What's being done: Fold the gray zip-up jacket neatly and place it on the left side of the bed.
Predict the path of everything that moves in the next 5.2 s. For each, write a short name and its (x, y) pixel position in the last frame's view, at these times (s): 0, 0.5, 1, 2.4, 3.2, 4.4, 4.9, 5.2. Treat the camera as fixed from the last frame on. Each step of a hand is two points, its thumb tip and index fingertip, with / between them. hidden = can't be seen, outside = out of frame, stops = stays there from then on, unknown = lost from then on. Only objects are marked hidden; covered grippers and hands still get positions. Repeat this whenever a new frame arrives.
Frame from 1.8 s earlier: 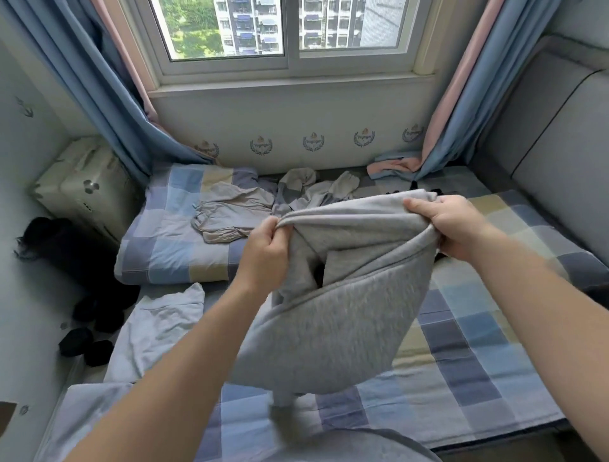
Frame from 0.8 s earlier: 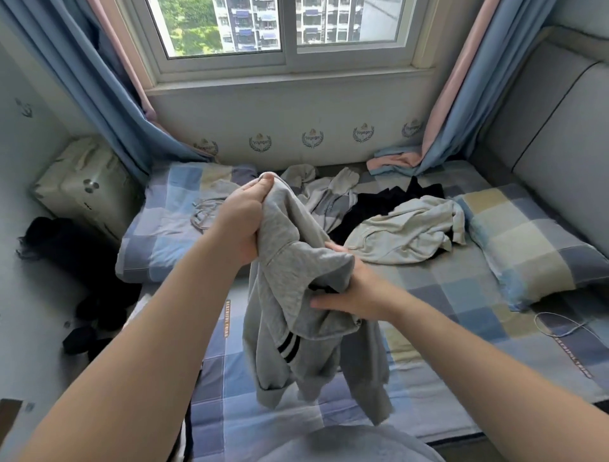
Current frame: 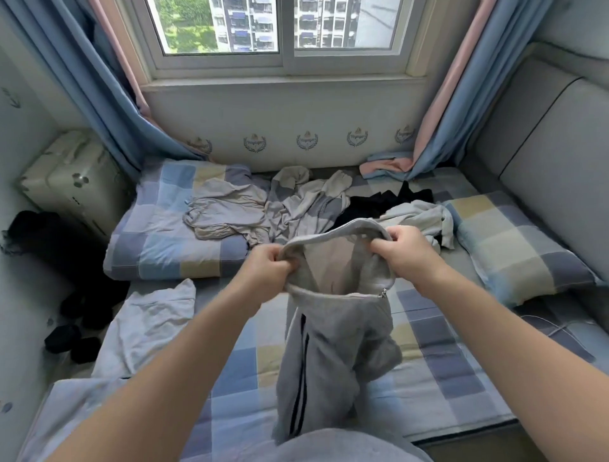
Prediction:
gray zip-up jacket with navy stripes: (333, 333) (304, 319) (340, 339) (443, 341) (330, 292) (327, 305) (333, 312) (336, 317)
left hand: (296, 266)/(299, 270) (285, 229)/(286, 239) (284, 286)/(310, 285) (500, 299)/(470, 219) (319, 273)/(312, 265) (315, 370)/(314, 371) (307, 391)/(298, 384) (287, 414)/(282, 404)
right hand: (367, 244)/(371, 244) (366, 259)/(365, 261) (446, 260)/(433, 271) outside/(596, 235) (350, 262)/(358, 252) (399, 352)/(396, 348) (400, 362)/(397, 357) (418, 376)/(414, 373)

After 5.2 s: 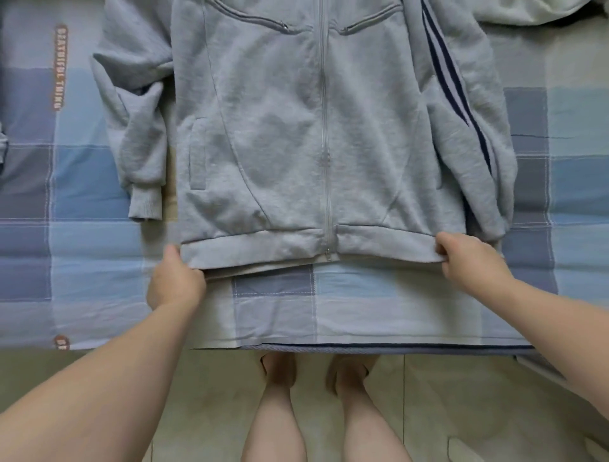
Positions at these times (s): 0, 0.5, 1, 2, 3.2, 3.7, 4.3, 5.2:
gray zip-up jacket with navy stripes: (319, 114) (313, 127) (309, 132) (333, 132) (353, 97) (438, 74) (446, 41) (508, 23)
left hand: (186, 273)/(180, 257) (182, 281)/(185, 266) (194, 279)/(195, 270) (418, 268)/(426, 261) (474, 226)/(459, 202) (556, 176)/(551, 183) (570, 99)/(570, 85) outside
right hand: (450, 258)/(446, 254) (423, 284)/(424, 276) (421, 285)/(421, 277) (447, 250)/(443, 255) (523, 216)/(533, 205) outside outside outside

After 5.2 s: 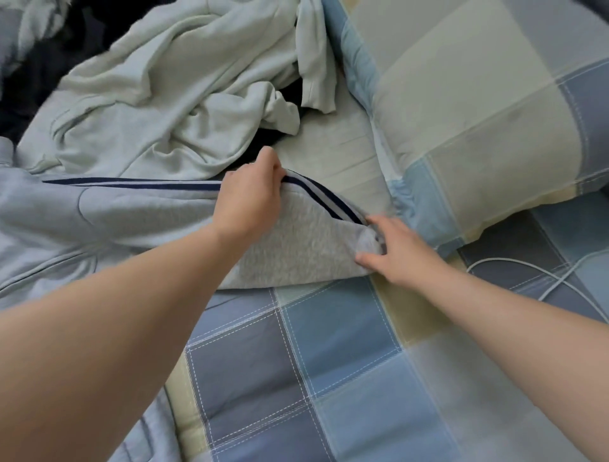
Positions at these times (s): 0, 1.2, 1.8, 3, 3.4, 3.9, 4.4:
gray zip-up jacket with navy stripes: (105, 233) (161, 220) (177, 255) (70, 223) (70, 224) (79, 256) (117, 249)
left hand: (276, 165)/(269, 175) (385, 166)/(375, 173) (383, 261)/(383, 228) (167, 199)/(173, 199) (190, 194)/(190, 189) (217, 214)/(215, 188) (237, 219)/(232, 199)
right hand: (353, 257)/(364, 224) (462, 195)/(466, 204) (422, 243)/(420, 224) (253, 204)/(255, 206) (258, 192)/(260, 195) (243, 203)/(233, 186) (334, 245)/(342, 211)

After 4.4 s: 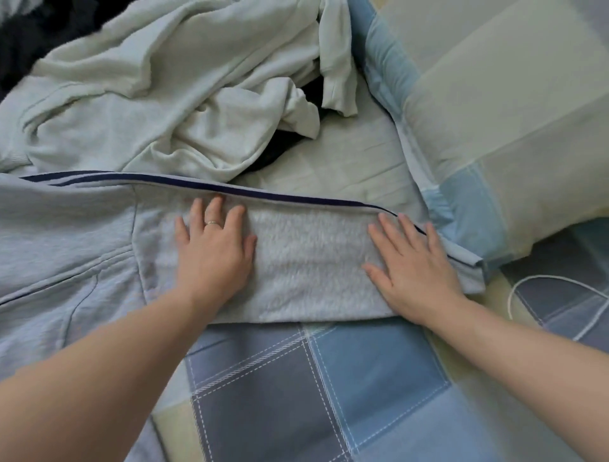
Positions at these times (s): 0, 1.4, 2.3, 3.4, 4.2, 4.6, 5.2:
gray zip-up jacket with navy stripes: (95, 267) outside outside outside outside outside outside

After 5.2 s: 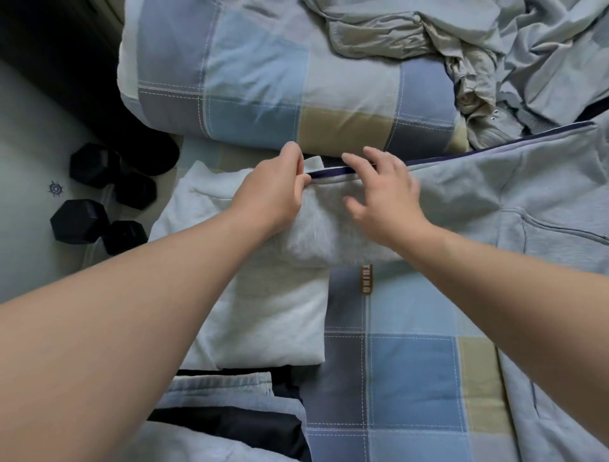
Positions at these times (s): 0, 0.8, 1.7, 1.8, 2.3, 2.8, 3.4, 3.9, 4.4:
gray zip-up jacket with navy stripes: (542, 224) (529, 223) outside outside outside outside outside outside outside
left hand: (307, 170)/(295, 171) (262, 205)/(261, 185) (349, 282)/(353, 257) (417, 332)/(416, 309) outside outside outside/(599, 400) outside (438, 358)/(415, 339)
right hand: (346, 197)/(346, 157) (310, 229)/(330, 192) (445, 330)/(433, 311) (524, 378)/(508, 357) outside outside outside outside outside/(598, 442)

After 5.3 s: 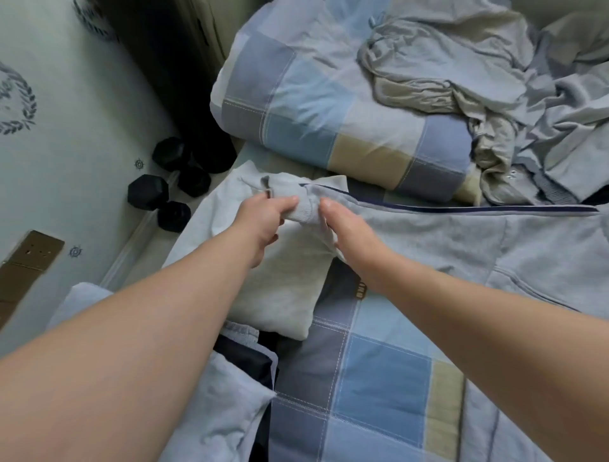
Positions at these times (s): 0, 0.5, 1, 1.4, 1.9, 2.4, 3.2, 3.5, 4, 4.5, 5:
gray zip-up jacket with navy stripes: (533, 257) outside outside outside outside outside (583, 316) (578, 357) (590, 360) (556, 276) (575, 343)
left hand: (296, 198)/(295, 200) outside outside outside outside outside outside outside outside outside outside
right hand: (315, 200)/(306, 200) outside outside outside outside outside outside outside outside outside outside

